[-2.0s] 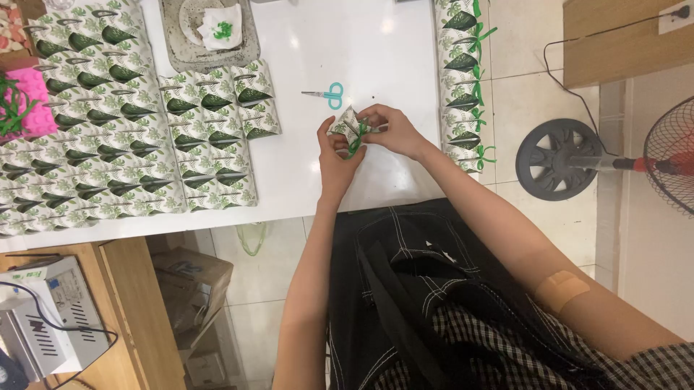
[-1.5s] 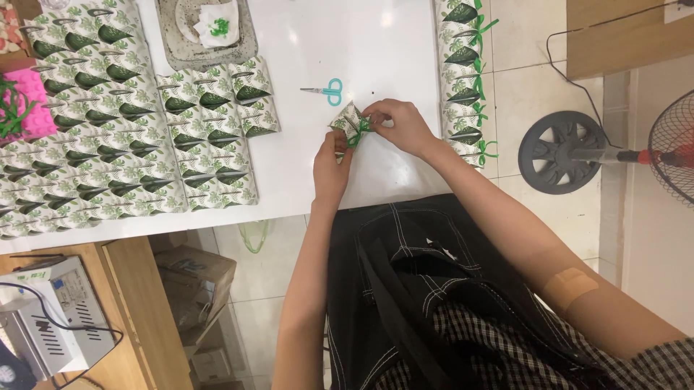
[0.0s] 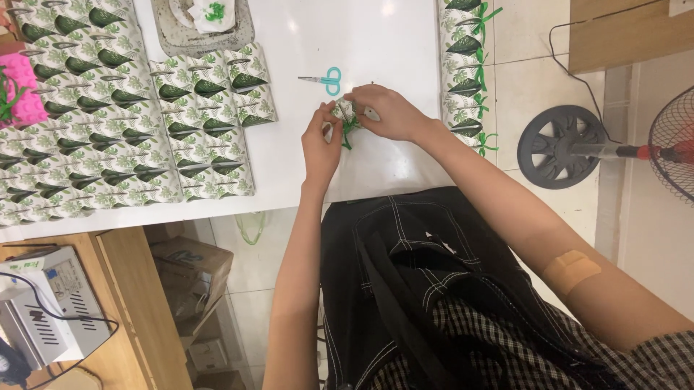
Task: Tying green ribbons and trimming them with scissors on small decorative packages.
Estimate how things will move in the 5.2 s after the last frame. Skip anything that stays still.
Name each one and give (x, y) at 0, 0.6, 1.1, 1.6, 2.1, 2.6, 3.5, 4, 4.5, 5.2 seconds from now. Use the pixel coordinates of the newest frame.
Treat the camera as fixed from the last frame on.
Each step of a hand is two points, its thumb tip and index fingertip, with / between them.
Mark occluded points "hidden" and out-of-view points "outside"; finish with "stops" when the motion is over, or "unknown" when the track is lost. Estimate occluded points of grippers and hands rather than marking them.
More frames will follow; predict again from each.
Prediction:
leaf-patterned gift box with green ribbon bow: (344, 115) (346, 115) (347, 114) (358, 111) (358, 123) (352, 127) (358, 128) (357, 129) (358, 129) (354, 138)
left hand: (339, 121)/(337, 122) (337, 124)/(337, 110) (333, 124)/(325, 118) (351, 137)/(348, 89) (363, 148)/(338, 118) (354, 144)/(337, 114) (347, 129)/(346, 122) (345, 124)/(344, 121) (347, 124)/(346, 119) (370, 154)/(327, 126)
right hand: (361, 118)/(351, 106) (359, 114)/(353, 107) (366, 104)/(366, 94) (367, 148)/(380, 132) (372, 144)/(379, 122) (361, 110)/(362, 104) (363, 128)/(367, 128) (363, 131)/(370, 131) (365, 135)/(371, 133) (399, 126)/(384, 107)

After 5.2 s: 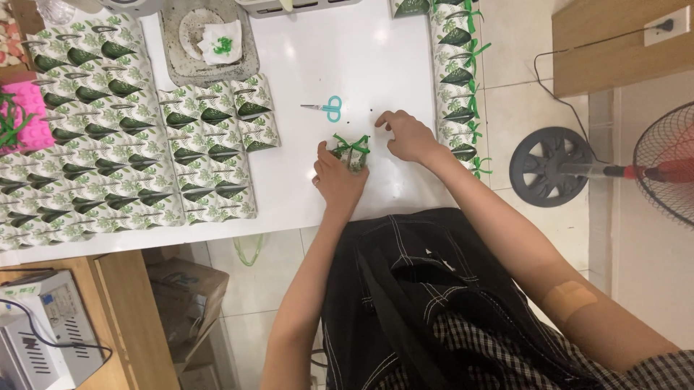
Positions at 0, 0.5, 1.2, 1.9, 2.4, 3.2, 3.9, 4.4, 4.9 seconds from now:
leaf-patterned gift box with green ribbon bow: (350, 155) (336, 151) (340, 146) (332, 145) (330, 139) (326, 143) stops
small teal-handled scissors: (326, 108) (334, 109) (369, 118) (352, 126) (369, 190) (358, 199) (351, 196) stops
left hand: (366, 170)/(324, 143) (312, 170)/(309, 139) (364, 178)/(360, 178) (341, 191)/(358, 180) (338, 192)/(342, 188) (333, 199)/(327, 190) stops
right hand: (394, 144)/(380, 125) (350, 113)/(347, 103) (375, 132)/(388, 113) (360, 134)/(360, 135) (369, 197)/(382, 203) (359, 200)/(376, 205) (356, 191)/(363, 199) (358, 191)/(370, 195) (360, 191)/(369, 196)

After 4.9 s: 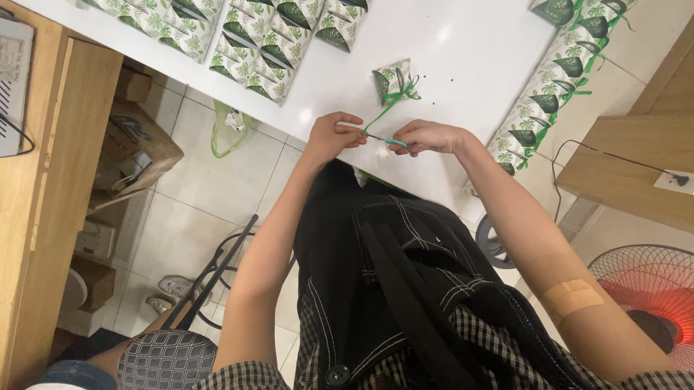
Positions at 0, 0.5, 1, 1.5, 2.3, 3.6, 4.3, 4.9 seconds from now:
leaf-patterned gift box with green ribbon bow: (394, 82) (393, 80) (393, 80) (411, 88) (411, 88) (411, 88) (416, 91) (420, 92)
small teal-handled scissors: (388, 141) (389, 140) (389, 142) (418, 154) (448, 159) (464, 175) (434, 159) (418, 155)
left hand: (359, 134)/(360, 123) (358, 135)/(359, 121) (360, 136)/(361, 122) (353, 118)/(355, 107) outside (382, 123)/(370, 104) (386, 117)/(396, 132) (384, 131)/(388, 126)
right hand: (393, 142)/(396, 153) (391, 141)/(402, 151) (391, 143)/(399, 155) (419, 158)/(425, 169) (449, 168)/(438, 171) (464, 183)/(452, 189) (434, 167)/(429, 177) (417, 161)/(419, 177)

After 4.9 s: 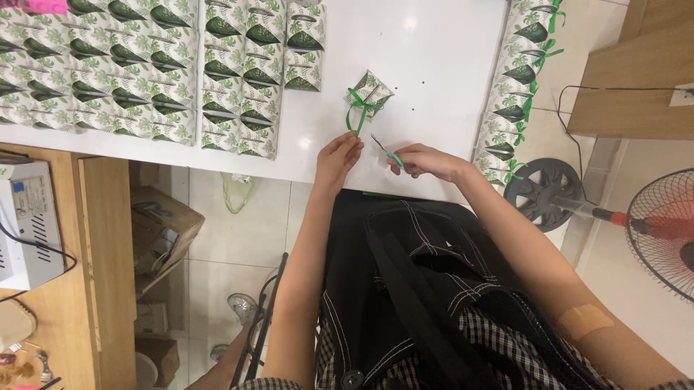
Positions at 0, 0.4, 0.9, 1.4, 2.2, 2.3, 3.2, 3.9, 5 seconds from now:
small teal-handled scissors: (389, 154) (378, 151) (370, 145) (372, 144) (372, 145) (372, 145) (371, 145) (373, 146) (415, 157)
left hand: (352, 140)/(355, 133) (346, 143)/(342, 134) (343, 144)/(336, 133) (344, 145)/(336, 131) (347, 145)/(337, 129) (346, 145)/(336, 129) (346, 146)/(337, 129) (347, 146)/(338, 129) outside
right hand: (390, 160)/(398, 174) (379, 153)/(388, 167) (374, 146)/(377, 157) (375, 146)/(381, 156) (374, 146)/(389, 154) (373, 145)/(389, 154) (373, 147)/(385, 158) (374, 148)/(384, 158) (416, 164)/(417, 177)

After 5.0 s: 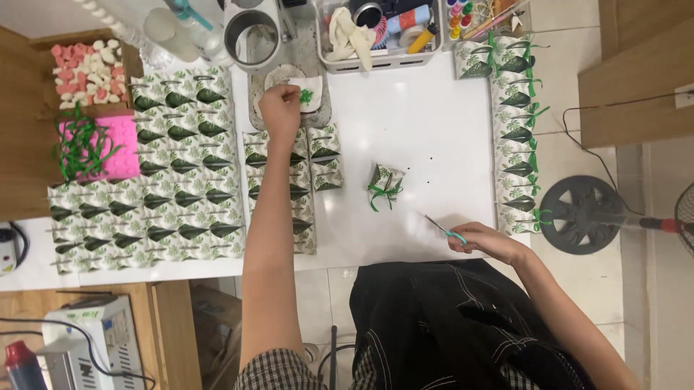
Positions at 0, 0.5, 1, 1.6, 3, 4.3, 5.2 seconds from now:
leaf-patterned gift box with green ribbon bow: (385, 182) (385, 182) (402, 184) (396, 190) stops
small teal-handled scissors: (449, 233) (455, 225) (455, 210) (439, 219) stops
left hand: (295, 94)/(297, 88) (367, 179)/(397, 140) (380, 211)/(401, 171) (406, 216)/(381, 176) (403, 201)/(393, 178) (403, 204)/(395, 181) (390, 221)/(373, 188)
right hand: (452, 240)/(456, 249) (455, 234)/(461, 239) (463, 219)/(466, 216) (431, 191)/(423, 187) (410, 190)/(406, 194) (403, 190)/(406, 194) (422, 191)/(412, 172)

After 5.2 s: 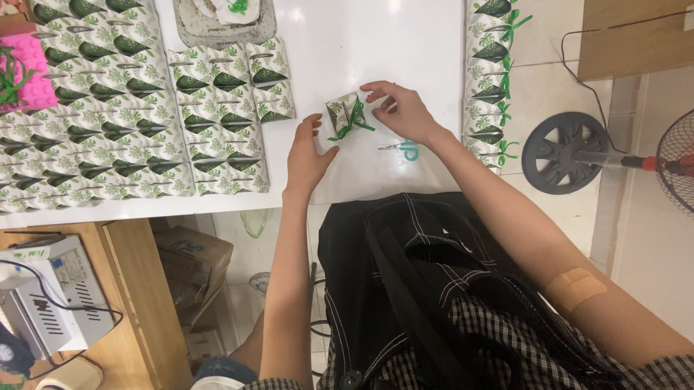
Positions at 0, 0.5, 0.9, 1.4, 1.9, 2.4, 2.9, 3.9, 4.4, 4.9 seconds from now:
left hand: (341, 149)/(319, 111) (340, 136)/(335, 127) (340, 131)/(336, 126) (357, 151)/(337, 130) (353, 144)/(349, 128) (344, 132)/(340, 129) (334, 123)/(333, 126) (343, 133)/(334, 127) (335, 125)/(333, 127) (330, 122)/(330, 122)
right hand: (374, 112)/(362, 90) (366, 115)/(364, 110) (369, 125)/(367, 120) (367, 122)/(367, 112) (370, 115)/(367, 111) (364, 108)/(367, 108) (360, 111)/(366, 108) (361, 118)/(362, 97) (348, 133)/(342, 121) (350, 133)/(342, 122)

